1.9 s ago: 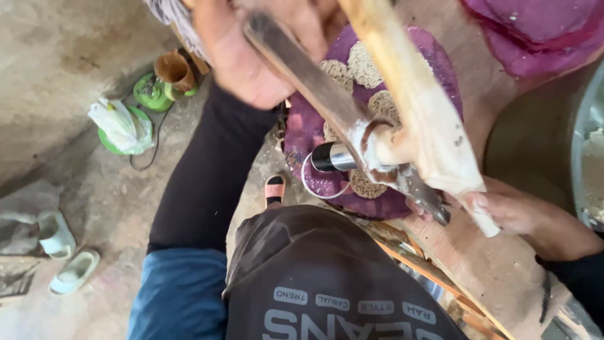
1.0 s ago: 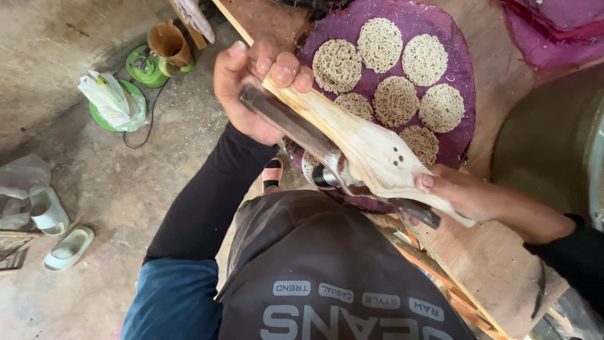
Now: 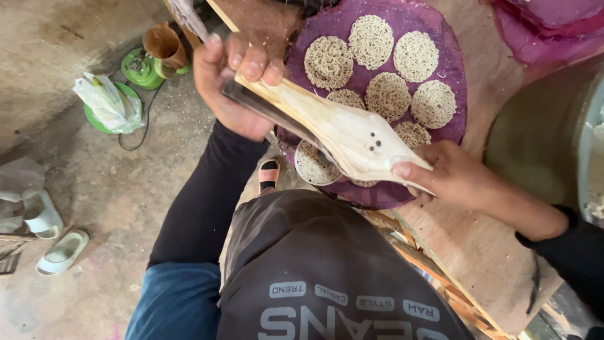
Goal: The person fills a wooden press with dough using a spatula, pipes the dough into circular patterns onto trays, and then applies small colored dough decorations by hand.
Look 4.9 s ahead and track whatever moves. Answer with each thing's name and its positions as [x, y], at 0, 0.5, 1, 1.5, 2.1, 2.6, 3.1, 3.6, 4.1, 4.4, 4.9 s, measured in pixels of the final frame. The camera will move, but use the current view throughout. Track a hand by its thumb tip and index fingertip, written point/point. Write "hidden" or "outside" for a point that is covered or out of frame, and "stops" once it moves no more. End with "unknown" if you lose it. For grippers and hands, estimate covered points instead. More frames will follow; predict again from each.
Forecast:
pale wooden press plunger: [354, 140] [389, 144] [281, 79] [253, 68] [295, 57] [491, 130] outside outside stops
press barrel with dark wooden handle: [297, 127] [317, 120] [145, 68] [140, 64] [199, 15] [434, 91] [586, 4] [591, 1] stops
white ring mold: [319, 161] [319, 161] [319, 161] [322, 165] [467, 241] [455, 228] [455, 228] [455, 228] [455, 228] hidden hidden
purple-lined tray of dough rounds: [375, 99] [375, 99] [375, 99] [375, 99] [375, 99] [375, 99] [375, 99] [360, 133] [353, 129] [361, 22] outside
left hand: [208, 38]/[229, 68] [201, 34]/outside [320, 122]/[315, 82] [303, 118]/[289, 80] [321, 117]/[324, 88] [410, 138]/[415, 88] [244, 138]/[253, 132] [260, 153]/[269, 142] [207, 135]/[226, 126] [195, 7]/[210, 6] outside
right hand: [392, 170]/[401, 184] [416, 176]/[410, 169] [351, 181]/[345, 124] [330, 196]/[317, 131] [448, 250]/[493, 217] [421, 201]/[428, 163] [516, 38]/[552, 38] [455, 112]/[456, 112] [484, 114]/[480, 100] [511, 9]/[507, 1] outside

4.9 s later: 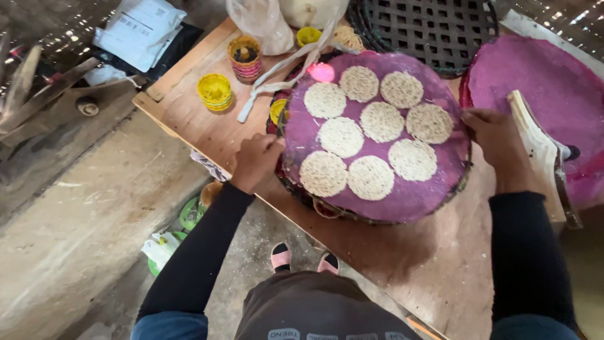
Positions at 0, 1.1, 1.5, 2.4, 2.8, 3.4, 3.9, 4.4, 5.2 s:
purple-lined tray of dough rounds: [375, 135] [345, 125] stops
orange plastic cup: [244, 51] [244, 51] [235, 46] [284, 109] [291, 106] [358, 58] [372, 58] stops
salmon plastic cup: hidden hidden hidden [274, 116] [268, 106] [265, 106] [266, 110] [322, 100] [377, 186]
bright pink plastic cup: hidden hidden hidden [235, 48] [235, 48] [235, 48] [235, 48] [235, 48] [248, 50]
left hand: [283, 141]/[276, 146] [240, 140]/[223, 121] [230, 144]/[220, 130] [277, 132]/[260, 97] [274, 134]/[259, 98] [276, 138]/[257, 98] [274, 136]/[255, 101] [253, 107]/[228, 66] [253, 70]/[238, 39]
right hand: [465, 114]/[460, 111] [284, 58]/[286, 55] [249, 46]/[260, 46] [290, 105]/[282, 98] [291, 103]/[286, 101] [370, 47]/[374, 44] [280, 105]/[285, 104] [330, 98]/[329, 98] [397, 173]/[401, 158]

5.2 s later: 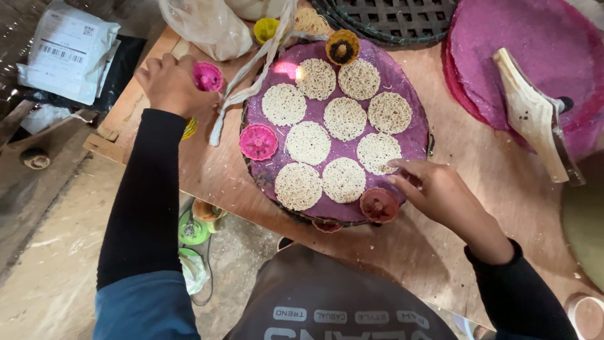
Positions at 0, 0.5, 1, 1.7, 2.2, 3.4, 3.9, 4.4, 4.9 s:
orange plastic cup: [343, 47] [343, 47] [343, 47] [343, 47] [332, 48] [333, 58] stops
bright pink plastic cup: [207, 77] [199, 65] [385, 110] [405, 143] stops
black woven lattice tray: [392, 14] [392, 14] [392, 14] [392, 14] [392, 14] hidden [532, 289] [412, 262] [426, 247]
left hand: [217, 97]/[193, 68] [217, 78]/[183, 59] [366, 150]/[334, 65] [221, 172]/[206, 160] [204, 184]/[190, 178] [288, 220]/[279, 179] [353, 263]/[359, 227] [312, 272]/[311, 248] [337, 277]/[322, 249]
right hand: [393, 180]/[393, 162] [348, 153]/[345, 138] [391, 97]/[389, 93] [352, 43]/[360, 33] [346, 33]/[353, 29] unknown

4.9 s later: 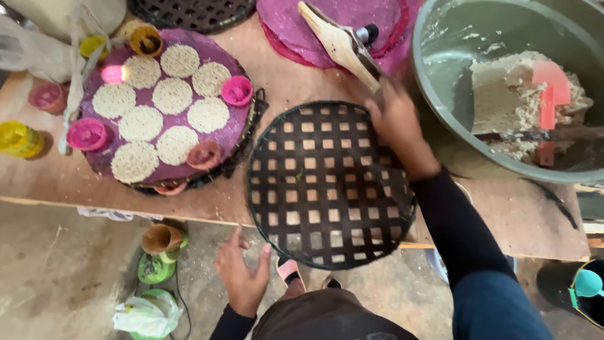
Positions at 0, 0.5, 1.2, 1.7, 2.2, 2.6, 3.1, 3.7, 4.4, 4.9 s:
pale wooden press plunger: [340, 44] [331, 58] [233, 248] [224, 283] [183, 304] [219, 296] [212, 301] [353, 246] [476, 210] [502, 169]
press barrel with dark wooden handle: [361, 40] [320, 122] [268, 228] [258, 248] [222, 257] [257, 248] [265, 210] [306, 221] [342, 204] [338, 187]
white ring mold: [461, 195] [461, 195] [461, 195] [461, 195] [461, 195] [461, 195] [359, 211] [345, 217] [315, 228] [315, 228]
round purple mesh liner: [330, 24] [330, 24] [330, 7] [310, 17] [322, 160] [328, 181] stops
left hand: [267, 246]/[242, 225] [286, 187]/[260, 146] [234, 206]/[216, 182] [226, 243]/[225, 229] [199, 265]/[196, 249] [239, 276]/[221, 253] [230, 279]/[212, 264] [350, 216]/[341, 199] [335, 234]/[326, 212] [355, 216]/[352, 185]
right hand: [368, 107]/[381, 83] [360, 114]/[370, 83] [322, 56]/[327, 51] [356, 47]/[355, 47] [384, 228]/[380, 218] [405, 229]/[407, 221] [372, 234]/[368, 225] [407, 114]/[388, 127] [440, 197]/[462, 195] outside

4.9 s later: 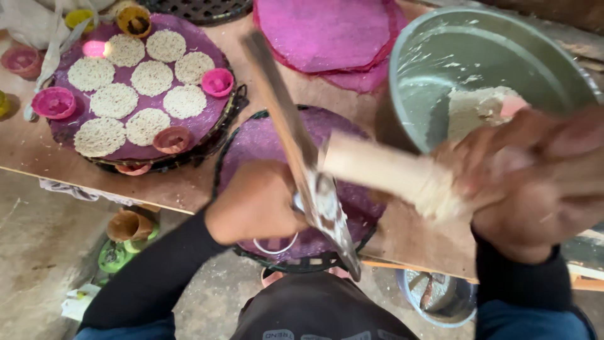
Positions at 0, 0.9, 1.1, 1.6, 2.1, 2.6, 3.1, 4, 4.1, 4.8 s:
pale wooden press plunger: [444, 184] [481, 84] [478, 53] [445, 69] [452, 100] [408, 154] [388, 144] [409, 98] [416, 95] [449, 80]
press barrel with dark wooden handle: [316, 194] [345, 104] [334, 56] [344, 51] [331, 30] [347, 41] [322, 39] [376, 147] [382, 149] [416, 131]
long dark spatula: hidden hidden [438, 187] [540, 129] [519, 140] [489, 170] [499, 176] [547, 180] [551, 194] [492, 195]
left hand: [323, 220]/[325, 191] [352, 143]/[386, 54] [365, 67]/[365, 29] [376, 46]/[374, 10] [364, 64]/[367, 40] [353, 51]/[376, 44] [330, 48]/[346, 45] [385, 132]/[378, 100] [394, 123]/[393, 97] [441, 112]/[431, 88]
right hand: [569, 172]/[573, 149] [481, 181]/[484, 157] [470, 192]/[473, 184] [580, 170]/[598, 153] [547, 159]/[563, 133] [557, 163]/[557, 148] [545, 184]/[552, 156] [475, 174]/[470, 173] [467, 196]/[463, 196] [416, 184]/[418, 172]

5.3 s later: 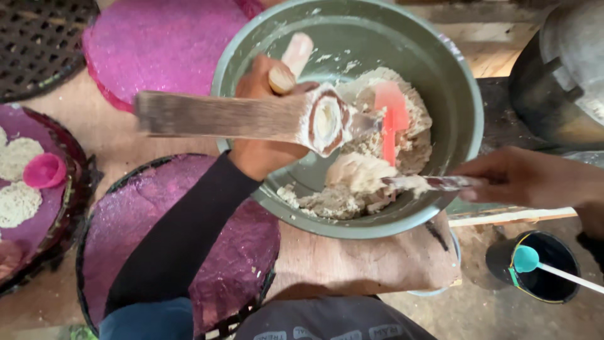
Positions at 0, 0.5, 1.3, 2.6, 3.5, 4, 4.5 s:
pale wooden press plunger: [288, 68] hidden hidden [238, 123] [255, 201] [233, 246] [206, 234]
press barrel with dark wooden handle: [319, 120] [325, 116] [325, 106] [64, 70] [190, 291] [200, 300] [202, 274]
long dark spatula: [425, 182] [421, 127] [431, 130] [392, 154] [390, 147] [390, 147] hidden
left hand: [335, 98]/[296, 72] [338, 128]/[329, 105] [340, 114]/[326, 98] [74, 59]/[105, 30] [213, 290]/[182, 273] [225, 295]/[201, 276] outside/[31, 295]
right hand: [467, 195]/[451, 190] [436, 149]/[432, 138] [479, 156]/[477, 126] [410, 148]/[414, 129] [269, 254]/[249, 171] [279, 291]/[243, 229] [279, 191]/[290, 207]

